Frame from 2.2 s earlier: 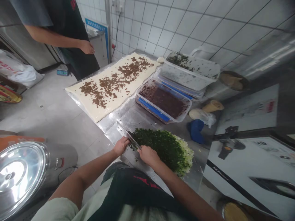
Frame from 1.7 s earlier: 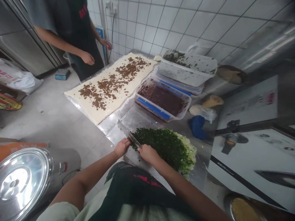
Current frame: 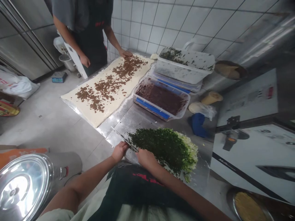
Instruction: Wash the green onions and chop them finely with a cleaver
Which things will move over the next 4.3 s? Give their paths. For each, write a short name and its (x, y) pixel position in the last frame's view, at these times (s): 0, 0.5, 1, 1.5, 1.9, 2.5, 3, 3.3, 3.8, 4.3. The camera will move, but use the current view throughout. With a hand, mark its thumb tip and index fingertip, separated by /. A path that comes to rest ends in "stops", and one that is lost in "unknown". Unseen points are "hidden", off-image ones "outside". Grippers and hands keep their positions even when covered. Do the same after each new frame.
steel cleaver with wooden handle: (126, 142) (127, 143) (126, 139) (138, 139) (133, 142) (129, 139) (129, 137) (127, 140) (132, 139) (128, 139)
left hand: (129, 148)/(130, 149) (129, 149)/(129, 149) (128, 148)/(129, 149) (129, 141)/(127, 139) (125, 142)/(126, 143) (127, 143)/(126, 144) (126, 145)/(127, 144) (125, 146)/(125, 146) (126, 145)/(124, 144) (128, 147)/(126, 148)
right hand: (139, 152)/(140, 153) (137, 154)/(139, 156) (137, 152)/(138, 153) (145, 151)/(146, 152) (144, 156)/(146, 157) (141, 152)/(143, 153) (137, 146)/(139, 147) (138, 154)/(141, 155) (141, 151)/(143, 153) (137, 154)/(138, 154)

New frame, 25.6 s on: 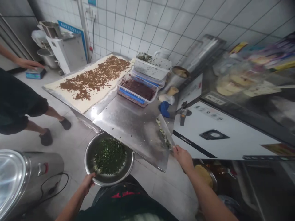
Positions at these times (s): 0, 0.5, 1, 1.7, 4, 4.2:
steel cleaver with wooden handle: (165, 133) (129, 139) (120, 124) (134, 127) (166, 135) (166, 135)
stainless steel bowl: (109, 158) (110, 157) (107, 157) (107, 157) (107, 187) (112, 163)
pile of chopped green onions: (109, 157) (110, 156) (106, 155) (106, 155) (110, 181) (113, 159)
left hand: (96, 174)/(95, 177) (96, 173)/(96, 176) (93, 172)/(93, 175) (95, 174)/(95, 177) outside (105, 199)/(102, 201)
right hand: (172, 148)/(174, 149) (140, 155)/(140, 155) (132, 130)/(134, 132) (144, 137)/(146, 142) (146, 164)/(139, 164) (148, 139)/(142, 138)

